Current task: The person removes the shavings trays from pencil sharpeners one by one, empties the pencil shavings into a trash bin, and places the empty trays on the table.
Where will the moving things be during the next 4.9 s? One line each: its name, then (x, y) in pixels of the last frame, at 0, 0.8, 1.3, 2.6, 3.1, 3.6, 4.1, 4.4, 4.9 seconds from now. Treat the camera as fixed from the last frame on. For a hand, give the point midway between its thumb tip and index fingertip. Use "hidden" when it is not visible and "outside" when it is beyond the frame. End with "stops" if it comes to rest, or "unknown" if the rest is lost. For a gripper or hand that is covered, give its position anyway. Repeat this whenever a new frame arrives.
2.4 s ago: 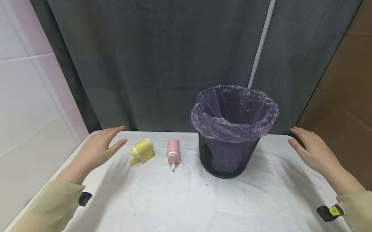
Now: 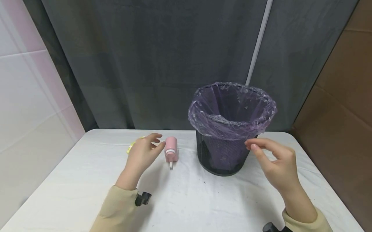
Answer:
left hand: (156, 139) (159, 140) (161, 143) (163, 148) stops
right hand: (242, 145) (224, 149) (219, 154) (208, 158) (203, 159) (199, 160) (196, 160) (194, 160) (194, 158)

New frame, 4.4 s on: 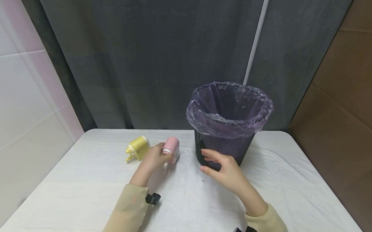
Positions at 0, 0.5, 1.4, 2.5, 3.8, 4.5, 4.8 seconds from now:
pink pencil sharpener: (171, 149) (172, 148) (176, 154) (184, 161) (187, 163) (189, 164) (190, 165)
left hand: (161, 148) (162, 148) (165, 154) (172, 161) (175, 162) (176, 162) (178, 164)
right hand: (193, 158) (192, 157) (189, 161) (187, 164) (188, 164) stops

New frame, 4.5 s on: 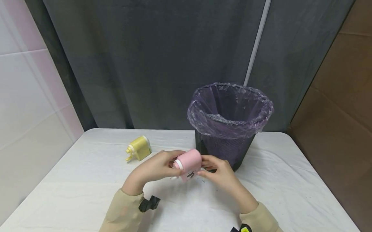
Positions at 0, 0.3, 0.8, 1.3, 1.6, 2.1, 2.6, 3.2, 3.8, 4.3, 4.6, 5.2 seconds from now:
pink pencil sharpener: (189, 164) (191, 165) (192, 166) (193, 170) (193, 170) (194, 169) stops
left hand: (177, 162) (179, 164) (180, 166) (181, 170) (182, 171) (182, 166) (184, 163) (187, 164) (186, 165) stops
right hand: (190, 165) (190, 164) (191, 167) (192, 170) (192, 172) (193, 170) (195, 166) (196, 168) (195, 170) stops

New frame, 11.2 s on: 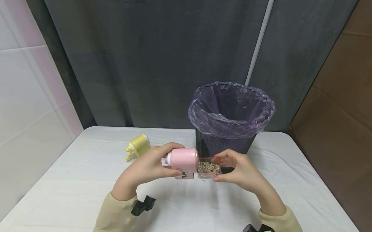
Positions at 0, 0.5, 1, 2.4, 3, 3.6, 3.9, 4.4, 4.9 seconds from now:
pink pencil sharpener: (184, 162) (183, 163) (187, 168) (187, 175) (184, 176) (183, 176) stops
clear pink shavings tray: (209, 168) (213, 165) (220, 162) (237, 155) (241, 154) (243, 154) (242, 154) (238, 153) (245, 151)
left hand: (175, 162) (175, 163) (178, 167) (177, 174) (174, 174) (172, 175) (172, 175) (172, 176) (177, 164)
right hand: (206, 168) (211, 166) (217, 163) (235, 156) (239, 157) (241, 157) (239, 157) (236, 156) (244, 152)

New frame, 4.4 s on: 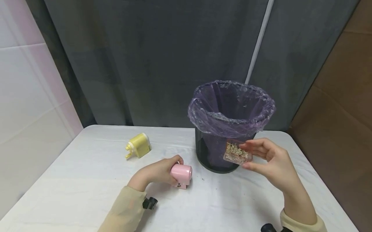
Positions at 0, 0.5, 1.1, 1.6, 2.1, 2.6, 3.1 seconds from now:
clear pink shavings tray: (238, 152) (245, 150) (255, 139) (261, 127) (265, 113) (263, 104) (262, 98)
left hand: (172, 174) (176, 163) (174, 131) (181, 116) (188, 109) (195, 110) (196, 111)
right hand: (236, 155) (244, 151) (255, 141) (259, 128) (264, 115) (261, 107) (257, 100)

